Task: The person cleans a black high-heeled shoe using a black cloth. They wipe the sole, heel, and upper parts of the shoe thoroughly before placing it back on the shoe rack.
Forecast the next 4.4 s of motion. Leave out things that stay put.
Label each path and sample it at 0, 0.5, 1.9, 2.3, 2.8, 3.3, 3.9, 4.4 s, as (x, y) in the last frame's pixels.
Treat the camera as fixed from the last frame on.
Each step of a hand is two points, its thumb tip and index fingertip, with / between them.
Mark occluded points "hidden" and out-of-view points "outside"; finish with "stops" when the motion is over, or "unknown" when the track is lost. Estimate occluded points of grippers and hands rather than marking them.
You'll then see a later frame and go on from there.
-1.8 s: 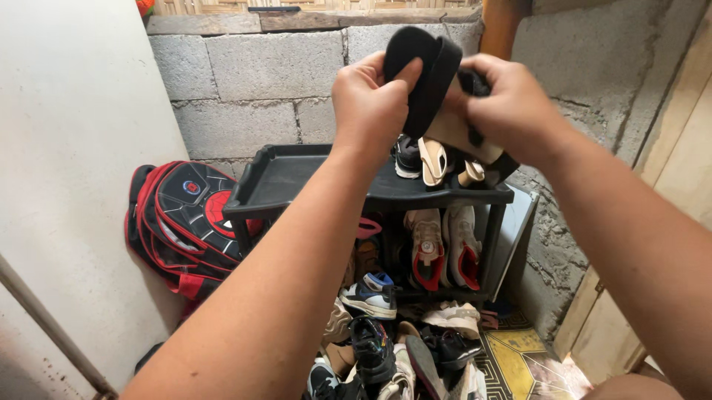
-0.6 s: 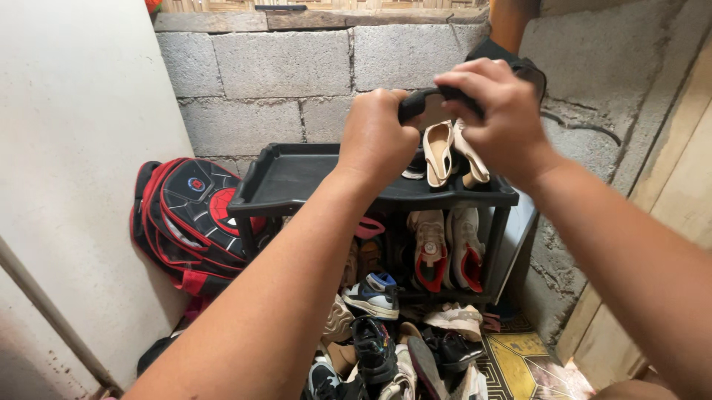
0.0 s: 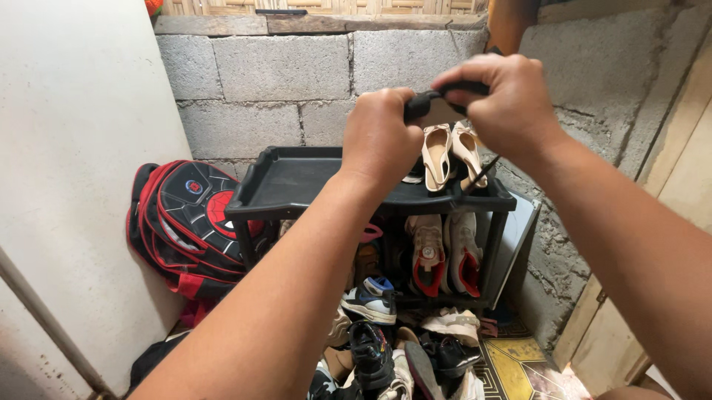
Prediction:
black high-heeled sandal: (451, 106) (444, 100) (480, 105) (452, 100) (430, 91) (436, 93) (450, 98) (423, 102)
black cloth: (465, 91) (455, 82) (544, 80) (499, 58) (451, 60) (480, 78) (489, 117) (519, 62)
left hand: (409, 123)/(417, 103) (411, 113)/(421, 97) (409, 134)/(430, 103) (476, 122)/(434, 42) (459, 106)/(419, 54) (447, 116)/(437, 48) (453, 125)/(397, 108) (438, 72)/(437, 71)
right hand: (460, 92)/(436, 82) (450, 85)/(433, 74) (521, 69)/(514, 52) (460, 97)/(466, 51) (443, 72)/(435, 31) (467, 54)/(444, 41) (467, 52)/(459, 74) (507, 30)/(488, 29)

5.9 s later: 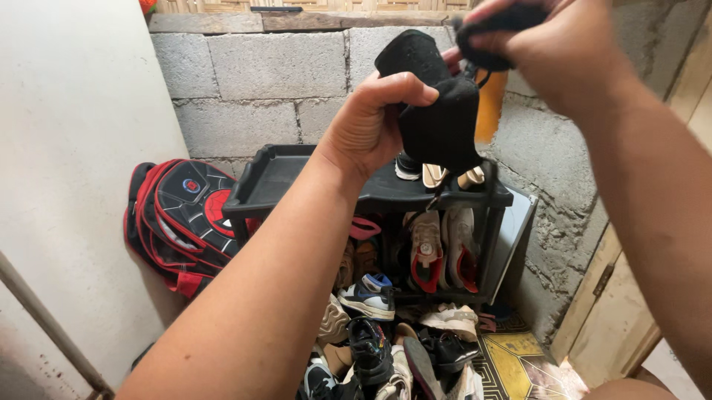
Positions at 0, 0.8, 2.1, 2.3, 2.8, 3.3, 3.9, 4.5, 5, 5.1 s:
black high-heeled sandal: (434, 109) (437, 117) (427, 111) (429, 113) (430, 151) (429, 157) (434, 162) (445, 129) (440, 158) (431, 152)
black cloth: (497, 33) (513, 32) (495, 81) (500, 73) (487, 98) (443, 107) (456, 70) (494, 107) (432, 69) (434, 72)
left hand: (418, 95)/(446, 74) (430, 123)/(441, 62) (361, 117)/(437, 93) (356, 118)/(433, 93) (425, 91)/(448, 116) (443, 140)/(443, 137) (445, 149)/(434, 136) (458, 146)/(413, 107) (438, 92)/(447, 99) (393, 58)/(451, 91)
right hand: (472, 39)/(464, 25) (504, 35)/(505, 23) (483, 47)/(503, 38) (469, 61)/(486, 49) (478, 76)/(480, 69) (449, 104)/(429, 82) (445, 77)/(438, 61) (451, 52)/(450, 50) (423, 84)/(411, 57) (426, 79)/(416, 54)

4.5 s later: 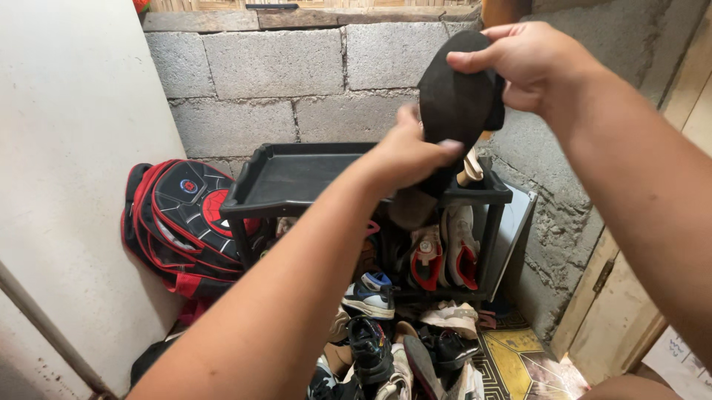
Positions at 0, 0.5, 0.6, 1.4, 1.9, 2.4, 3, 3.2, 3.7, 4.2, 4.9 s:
black high-heeled sandal: (447, 128) (442, 157) (434, 151) (409, 150) (398, 142) (400, 141) (411, 148) (411, 148) (404, 152) (401, 141) (400, 123)
black cloth: (496, 106) (434, 68) (436, 71) (399, 93) (451, 102) (452, 91) (382, 68) (439, 92) (448, 96) (456, 59) (383, 131)
left hand: (460, 146)/(414, 106) (441, 91)/(449, 99) (396, 57)/(453, 89) (372, 56)/(445, 89) (364, 56)/(434, 89) (365, 57)/(436, 90) (367, 58)/(426, 71) (377, 65)/(432, 99) (376, 79)/(423, 111) (370, 74)/(416, 97) (364, 72)/(395, 78)
right hand: (454, 51)/(452, 49) (425, 83)/(414, 56) (429, 77)/(419, 53) (427, 99)/(408, 97) (447, 99)/(427, 98) (457, 90)/(435, 84) (419, 91)/(402, 84) (445, 91)/(422, 81) (452, 93)/(427, 83) (451, 59)/(431, 48) (422, 157)/(396, 151)

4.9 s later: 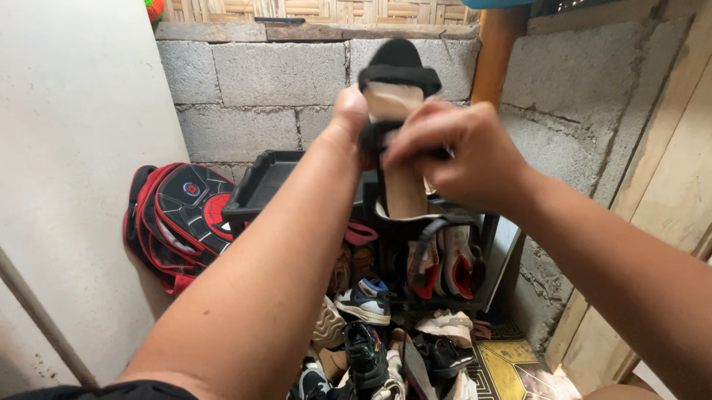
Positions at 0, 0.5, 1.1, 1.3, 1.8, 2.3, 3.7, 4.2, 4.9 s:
black high-heeled sandal: (400, 133) (400, 143) (408, 157) (413, 167) (407, 151) (408, 154) (406, 159) (424, 133) (393, 111)
black cloth: (384, 140) (416, 120) (407, 76) (397, 56) (511, 54) (433, 63) (460, 84) (512, 25) (395, 112)
left hand: (367, 84)/(396, 90) (377, 65)/(410, 78) (378, 75)/(417, 85) (385, 77)/(418, 88) (387, 75)/(436, 119) (397, 65)/(435, 103) (394, 90)/(444, 131) (406, 102)/(432, 126) (374, 87)/(398, 100)
right hand: (421, 166)/(396, 159) (395, 130)/(385, 110) (394, 104)/(392, 86) (390, 106)/(389, 80) (508, 21)/outside (429, 62)/(418, 42) (450, 66)/(441, 64) (524, 10)/(514, 8) (411, 164)/(398, 151)

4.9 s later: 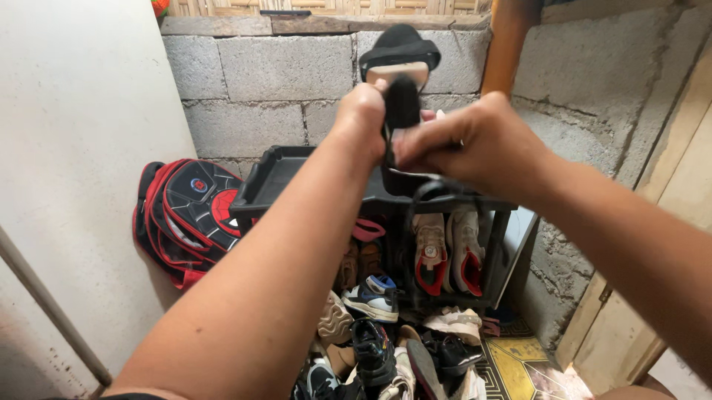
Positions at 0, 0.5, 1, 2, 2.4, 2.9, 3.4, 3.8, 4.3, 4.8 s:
black high-heeled sandal: (400, 106) (404, 115) (397, 111) (396, 92) (395, 93) (402, 99) (402, 107) (430, 125) (434, 132) (432, 138)
black cloth: (404, 106) (447, 120) (426, 131) (473, 129) (489, 183) (473, 174) (463, 118) (472, 112) (462, 106) (446, 96)
left hand: (382, 80)/(406, 94) (388, 79)/(413, 86) (376, 74)/(394, 78) (362, 44)/(392, 60) (365, 48)/(389, 65) (373, 53)/(396, 73) (372, 71)/(404, 88) (407, 81)/(434, 109) (397, 66)/(455, 109) (396, 70)/(435, 103)
right hand: (420, 159)/(407, 146) (425, 96)/(425, 73) (406, 151)/(395, 133) (451, 99)/(442, 79) (469, 153)/(458, 145) (453, 158)/(442, 148) (456, 75)/(455, 62) (465, 60)/(467, 48) (460, 69)/(456, 57) (428, 90)/(429, 86)

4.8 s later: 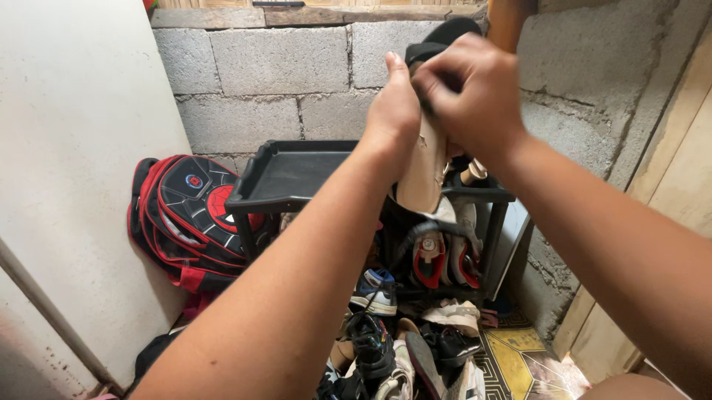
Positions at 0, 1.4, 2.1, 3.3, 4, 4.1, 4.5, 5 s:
black high-heeled sandal: (428, 128) (419, 115) (410, 111) (420, 126) (403, 119) (397, 117) (378, 91) (395, 108)
black cloth: (443, 83) (464, 124) (439, 128) (435, 107) (463, 144) (462, 164) (447, 147) (422, 147)
left hand: (391, 57)/(431, 91) (395, 59)/(427, 90) (370, 36)/(418, 71) (398, 63)/(415, 88) (395, 76)/(384, 101) (393, 71)/(392, 95) (369, 46)/(367, 71) (386, 77)/(389, 88)
right hand: (424, 77)/(426, 73) (446, 84)/(440, 71) (409, 127)/(400, 119) (419, 118)/(412, 104) (464, 107)/(457, 118) (457, 122)/(458, 133) (460, 128)/(458, 135) (434, 120)/(437, 141)

